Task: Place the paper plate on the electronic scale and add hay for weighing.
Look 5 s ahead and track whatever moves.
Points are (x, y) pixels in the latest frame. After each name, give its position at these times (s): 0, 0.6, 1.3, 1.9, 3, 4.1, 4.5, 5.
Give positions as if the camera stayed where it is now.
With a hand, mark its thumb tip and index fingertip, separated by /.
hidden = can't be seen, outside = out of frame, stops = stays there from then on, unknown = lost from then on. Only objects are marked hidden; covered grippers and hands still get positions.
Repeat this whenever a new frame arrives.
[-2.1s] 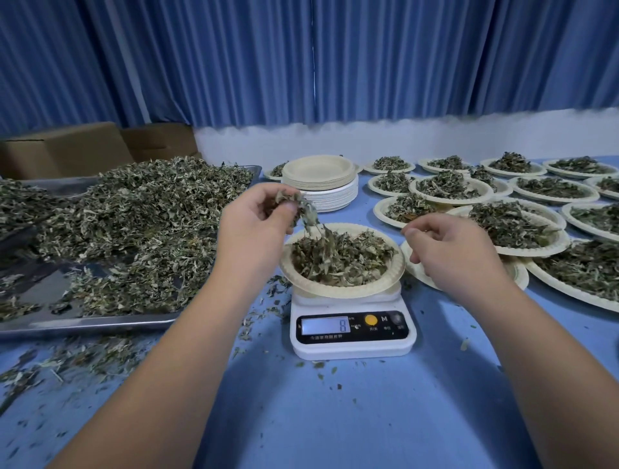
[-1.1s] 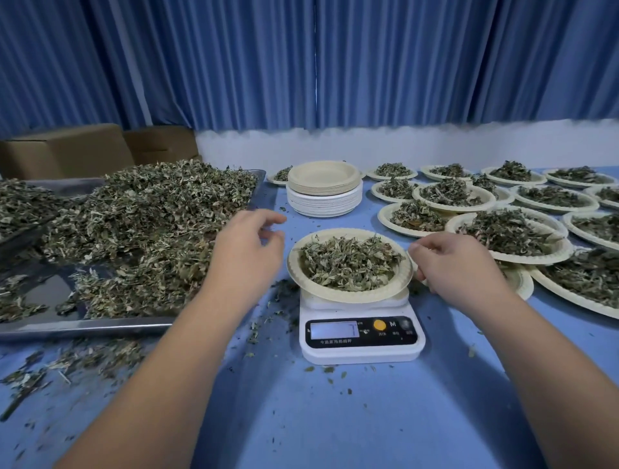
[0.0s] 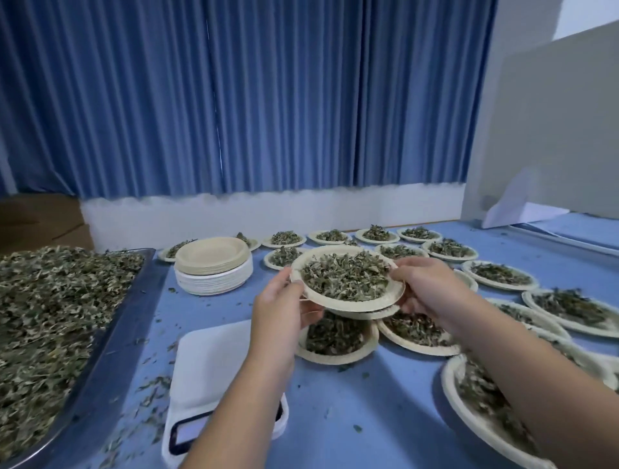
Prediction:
beige paper plate of hay: (346, 278) (456, 277) (442, 291) hidden hidden hidden (398, 293) (398, 293)
beige paper plate: (212, 252) (212, 252) (212, 252) (212, 252) (195, 254) (206, 319) (219, 345) (218, 350)
left hand: (300, 284)/(296, 264) (336, 323)/(343, 306) (332, 315)/(338, 300) (165, 303)/(182, 295) (95, 339)/(94, 347) (55, 350)/(40, 348) (48, 377)/outside (88, 376)/(35, 406)
right hand: (389, 275)/(387, 270) (500, 290)/(498, 297) (485, 287)/(497, 292) (339, 269)/(341, 276) (210, 260)/(202, 268) (234, 343)/(222, 340) (245, 367)/(233, 375) (241, 343)/(250, 351)

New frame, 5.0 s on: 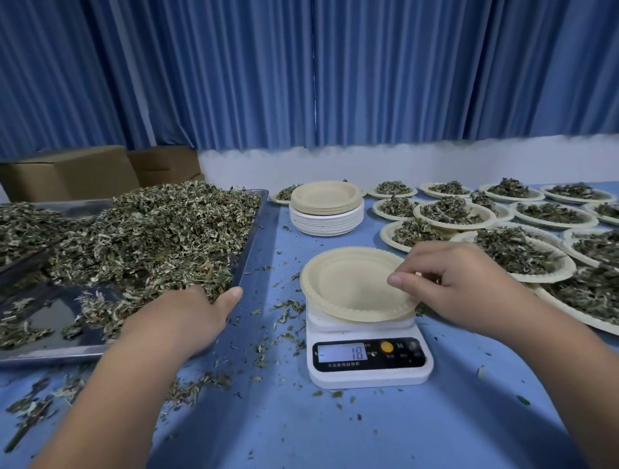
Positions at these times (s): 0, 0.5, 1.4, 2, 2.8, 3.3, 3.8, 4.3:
handful of hay: hidden hidden hidden (206, 284) (200, 278) (278, 247) (377, 283) (364, 284)
left hand: (237, 286)/(198, 304) (246, 297)/(218, 305) (231, 279)/(215, 284) (224, 275)/(209, 281) (217, 264)/(198, 262) (291, 195)/(277, 230) (406, 248)/(385, 238) (270, 271)/(246, 248)
right hand: (394, 278)/(391, 290) (390, 272)/(394, 290) (407, 349)/(442, 371) (411, 323)/(445, 349) (412, 261)/(427, 306) (419, 253)/(433, 294) stops

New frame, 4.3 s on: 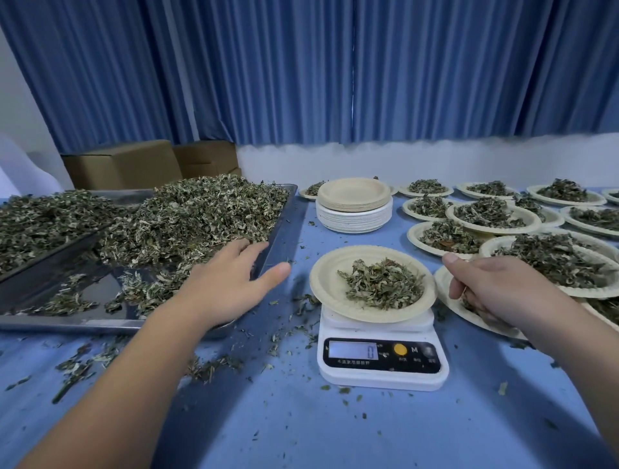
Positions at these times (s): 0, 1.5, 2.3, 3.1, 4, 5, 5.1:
small handful of hay: hidden hidden (229, 274) (371, 250) (367, 265) (367, 265) hidden
left hand: (287, 264)/(268, 241) (262, 289)/(237, 294) (243, 262)/(221, 289) (394, 209)/(382, 228) (235, 283)/(229, 272) (373, 271)/(390, 234) (369, 277)/(385, 249)
right hand: (442, 257)/(454, 300) (434, 259)/(440, 296) (446, 256)/(457, 293) (449, 255)/(456, 291) (440, 262)/(445, 292) (443, 255)/(444, 285) (445, 254)/(448, 284)

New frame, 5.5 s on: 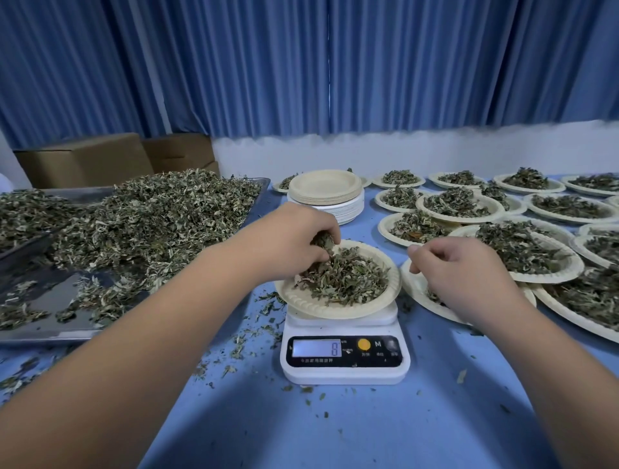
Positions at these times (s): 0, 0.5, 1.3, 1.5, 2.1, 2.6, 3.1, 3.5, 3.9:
beige paper plate: (339, 278) (339, 278) (339, 278) (339, 278) (344, 270) (479, 267) outside outside outside
clump of hay: (324, 243) (280, 217) (184, 246) hidden hidden hidden hidden hidden hidden
left hand: (330, 252)/(339, 239) (275, 216)/(284, 198) (193, 243)/(184, 214) (231, 242)/(224, 212) (281, 254)/(283, 241) (396, 273)/(406, 243) outside outside outside
right hand: (410, 245)/(415, 276) (410, 246)/(415, 276) (408, 250)/(412, 279) (406, 254)/(411, 282) (396, 262)/(395, 264) (572, 262)/(563, 256) outside outside outside

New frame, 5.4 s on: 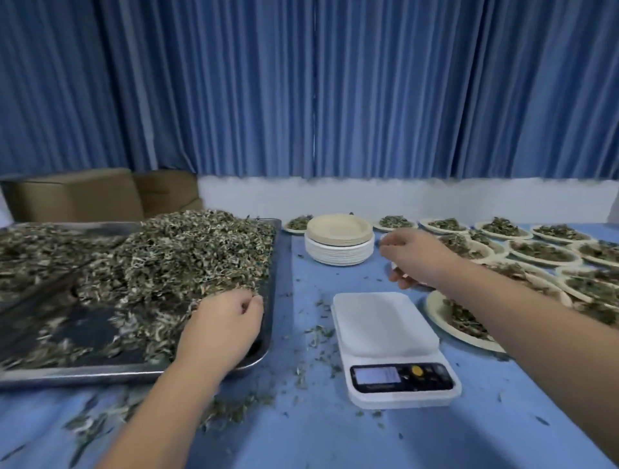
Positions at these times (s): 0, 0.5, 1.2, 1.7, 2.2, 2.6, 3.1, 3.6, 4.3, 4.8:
beige paper plate: (339, 227) (339, 227) (337, 228) (338, 227) (336, 223) (352, 247) (381, 306) (385, 316) stops
left hand: (256, 292)/(247, 323) (216, 288)/(203, 318) (222, 287)/(213, 314) (223, 290)/(214, 317) (204, 287)/(201, 313) (189, 267)/(188, 290) (213, 278)/(205, 289) (226, 277)/(241, 303) (274, 315)/(256, 309) (281, 325)/(254, 341)
right hand: (383, 249)/(378, 248) (332, 238)/(336, 225) (338, 237)/(336, 246) (339, 232)/(339, 239) (344, 220)/(348, 228) (372, 265)/(365, 265) (416, 333)/(403, 333) (429, 322)/(418, 329) (429, 305)/(426, 318) (429, 307)/(426, 319)

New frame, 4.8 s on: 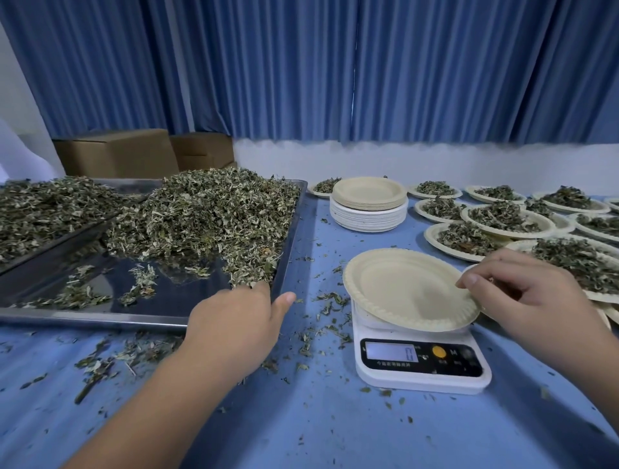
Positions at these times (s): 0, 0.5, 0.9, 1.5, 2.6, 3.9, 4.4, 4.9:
handful of hay: hidden (259, 287) (252, 273) (427, 273) (416, 293) (416, 293) hidden hidden
handful of hay: hidden hidden hidden hidden hidden (351, 221) (421, 272) (421, 272)
left hand: (291, 289)/(262, 303) (286, 282)/(256, 301) (271, 245)/(255, 270) (470, 238)/(442, 255) (299, 275)/(264, 265) (365, 171)/(364, 212) (416, 201)/(426, 213) (328, 249)/(332, 252)
right hand: (465, 282)/(459, 296) (468, 279)/(462, 294) (471, 275)/(466, 291) (479, 273)/(474, 284) (470, 274)/(471, 286) (480, 267)/(482, 281) stops

